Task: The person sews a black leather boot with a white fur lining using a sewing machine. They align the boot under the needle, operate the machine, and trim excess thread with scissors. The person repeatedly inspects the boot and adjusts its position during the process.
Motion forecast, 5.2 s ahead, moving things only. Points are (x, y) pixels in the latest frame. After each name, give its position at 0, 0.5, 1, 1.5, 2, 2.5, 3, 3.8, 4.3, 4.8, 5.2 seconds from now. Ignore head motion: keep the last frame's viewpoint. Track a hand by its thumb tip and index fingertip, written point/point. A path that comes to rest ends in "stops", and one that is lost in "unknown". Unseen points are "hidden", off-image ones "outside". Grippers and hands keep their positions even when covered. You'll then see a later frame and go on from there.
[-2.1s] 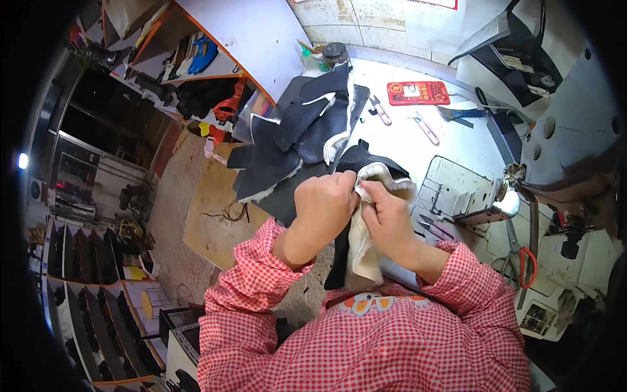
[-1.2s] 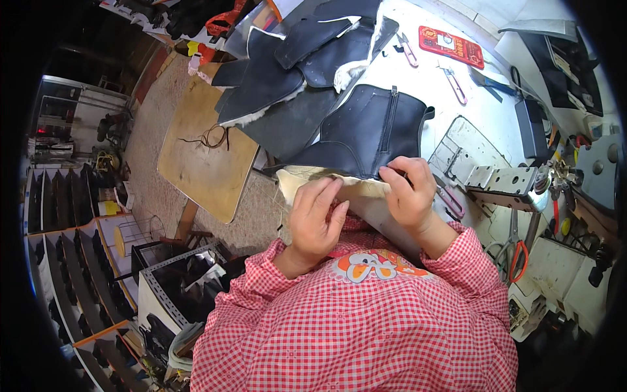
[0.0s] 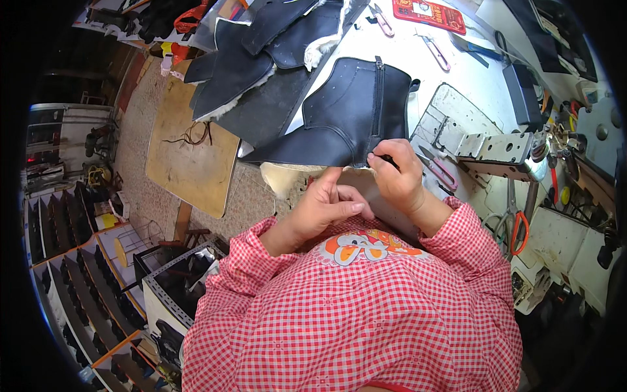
pink thread snips: (439, 170) (439, 170) (439, 170) (439, 170) (439, 170) (439, 170) (439, 170) (433, 164) (386, 192) (376, 181) (439, 180)
left hand: (358, 203)/(355, 156) (350, 177)/(349, 170) (323, 172)/(320, 207) (328, 162)/(318, 186) (324, 159)/(315, 182) (325, 164)/(318, 197) (328, 156)/(322, 175) (354, 176)/(362, 185) (353, 200)/(358, 202) (352, 207)/(358, 203) (332, 158)/(351, 160)
right hand: (372, 163)/(372, 158) (368, 166)/(368, 162) (367, 163)/(370, 161) (359, 167)/(364, 168) (358, 169)/(362, 167) (360, 170)/(364, 168) (357, 182)/(353, 171) (437, 183)/(436, 166) (389, 188)/(389, 196) (371, 189)/(383, 188) (435, 182)/(442, 173)

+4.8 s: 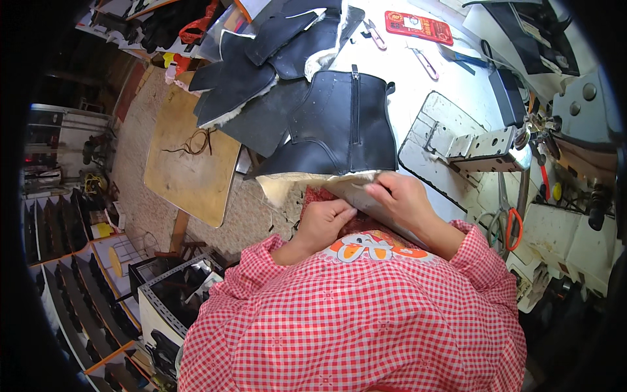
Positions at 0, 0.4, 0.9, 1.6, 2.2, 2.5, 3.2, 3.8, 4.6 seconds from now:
black leather boot upper with white fur lining: (338, 132) (335, 131) (309, 127) (315, 148) (331, 160) (341, 189) (409, 238) (409, 256) (413, 269)
pink thread snips: (372, 182) (432, 181) hidden hidden (444, 195) stops
left hand: (350, 209)/(355, 206) (331, 162)/(348, 163) (266, 163)/(290, 121) (278, 194)/(300, 147) (243, 196)/(264, 138) (294, 288)/(299, 192) (329, 317)/(362, 317) (302, 309)/(324, 302) (354, 299)/(381, 278)
right hand: (368, 190)/(379, 190) (428, 184)/(435, 175) (424, 163)/(413, 156) (401, 180)/(378, 156) (365, 161)/(341, 143) (384, 127)/(359, 107) (482, 223)/(485, 112) (528, 218)/(423, 160) (471, 327)/(462, 212)

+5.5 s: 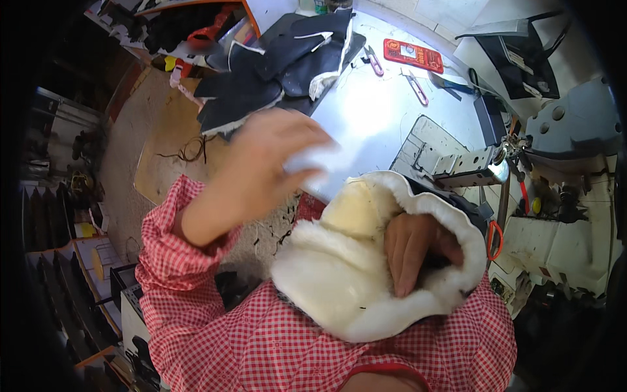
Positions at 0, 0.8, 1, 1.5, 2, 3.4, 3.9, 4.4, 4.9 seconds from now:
black leather boot upper with white fur lining: (382, 255) (384, 258) (387, 255) (363, 228) (335, 132) (329, 136) (325, 119) (325, 124) (327, 126)
pink thread snips: (431, 205) (431, 205) (431, 205) (431, 205) (431, 205) (420, 195) (327, 152) (325, 147) (323, 145)
left hand: (306, 174)/(314, 147) (362, 217)/(355, 212) (359, 216)/(355, 210) (339, 196)/(343, 192) (309, 137)/(303, 130) (307, 151)/(306, 146) (314, 144)/(310, 142) (311, 140)/(308, 142) (309, 140)/(307, 144)
right hand: (471, 279)/(397, 263) (454, 261)/(399, 246) (447, 246)/(396, 239) (388, 150)/(360, 155) (369, 186)/(369, 167) (425, 207)/(426, 191) (328, 158)/(329, 153) (335, 153)/(329, 140) (337, 155)/(330, 143)

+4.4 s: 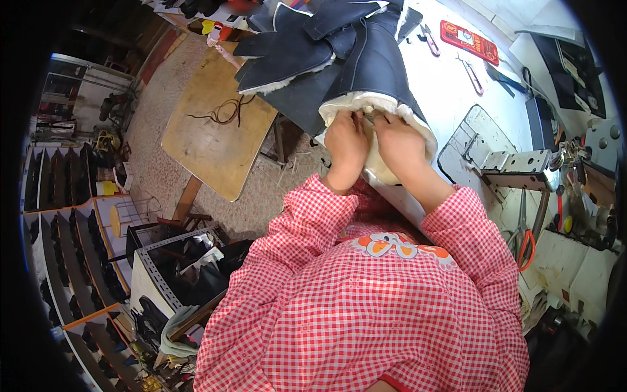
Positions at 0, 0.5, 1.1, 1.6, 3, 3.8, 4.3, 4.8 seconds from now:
black leather boot upper with white fur lining: (375, 96) (377, 99) (376, 98) (374, 101) (374, 103) (374, 100) (404, 107) (404, 111)
pink thread snips: (373, 121) (372, 118) (372, 118) (375, 122) (372, 121) (380, 124) (411, 124) (416, 127)
left hand: (359, 111)/(354, 113) (357, 111)/(353, 115) (354, 113)/(353, 115) (335, 163)/(331, 158) (356, 117)/(356, 122) (328, 107)/(320, 96) (356, 124)/(367, 122) (351, 130)/(355, 129)
right hand: (382, 129)/(377, 114) (385, 131)/(378, 117) (381, 128)/(376, 120) (376, 131)/(375, 118) (373, 131)/(372, 120) (378, 133)/(380, 117) (400, 131)/(404, 129) (415, 136)/(410, 125)

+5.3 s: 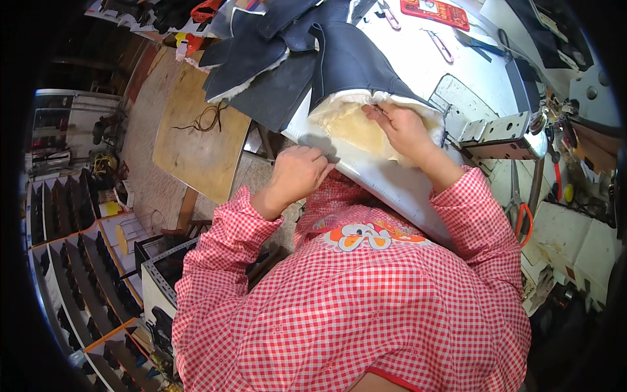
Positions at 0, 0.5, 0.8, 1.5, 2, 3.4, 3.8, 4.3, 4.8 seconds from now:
black leather boot upper with white fur lining: (367, 94) (369, 93) (365, 98) (366, 97) (369, 94) (363, 91) (378, 70) (362, 160) (378, 135)
pink thread snips: (379, 111) (381, 111) (379, 111) (509, 177) hidden (527, 172) stops
left hand: (324, 173)/(326, 160) (345, 129)/(353, 113) (342, 123)/(349, 112) (347, 97)/(345, 81) (340, 103)/(349, 103) (332, 138)/(341, 125) (346, 90)/(354, 81) (367, 85)/(370, 79) (309, 122)/(301, 116)
right hand: (372, 114)/(369, 110) (376, 112)/(375, 108) (372, 111)/(375, 111) (506, 188)/(511, 176) (506, 218)/(520, 202) (368, 126)/(362, 108) (364, 120)/(369, 92) (389, 128)/(367, 117) (399, 116)/(383, 105)

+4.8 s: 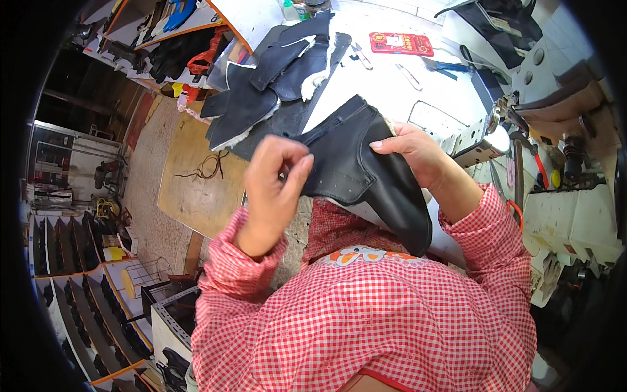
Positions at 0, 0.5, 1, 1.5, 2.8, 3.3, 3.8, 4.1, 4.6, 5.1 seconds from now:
black leather boot upper with white fur lining: (361, 165) (351, 151) (353, 111) (335, 144) (342, 137) (349, 130) (354, 128) (349, 133) (347, 136) (341, 137)
large scissors with orange and grey handles: (509, 204) (509, 204) (509, 204) (509, 204) (509, 204) (501, 206) (474, 222) (425, 181) (418, 173) (405, 177)
left hand: (303, 161)/(296, 157) (334, 157)/(335, 143) (312, 149)/(311, 131) (298, 165)/(313, 154) (314, 146)/(314, 137) (332, 146)/(327, 136) (328, 156)/(328, 138) (325, 168)/(325, 147) (321, 171)/(321, 146) (319, 170)/(321, 149)
right hand: (375, 147)/(361, 140) (374, 153)/(363, 139) (359, 136)/(357, 126) (344, 206)/(339, 186) (405, 175)/(398, 167) (500, 230)/(509, 206) (469, 234)/(481, 207) (427, 197)/(424, 173) (428, 188)/(419, 169) (412, 195)/(407, 174)

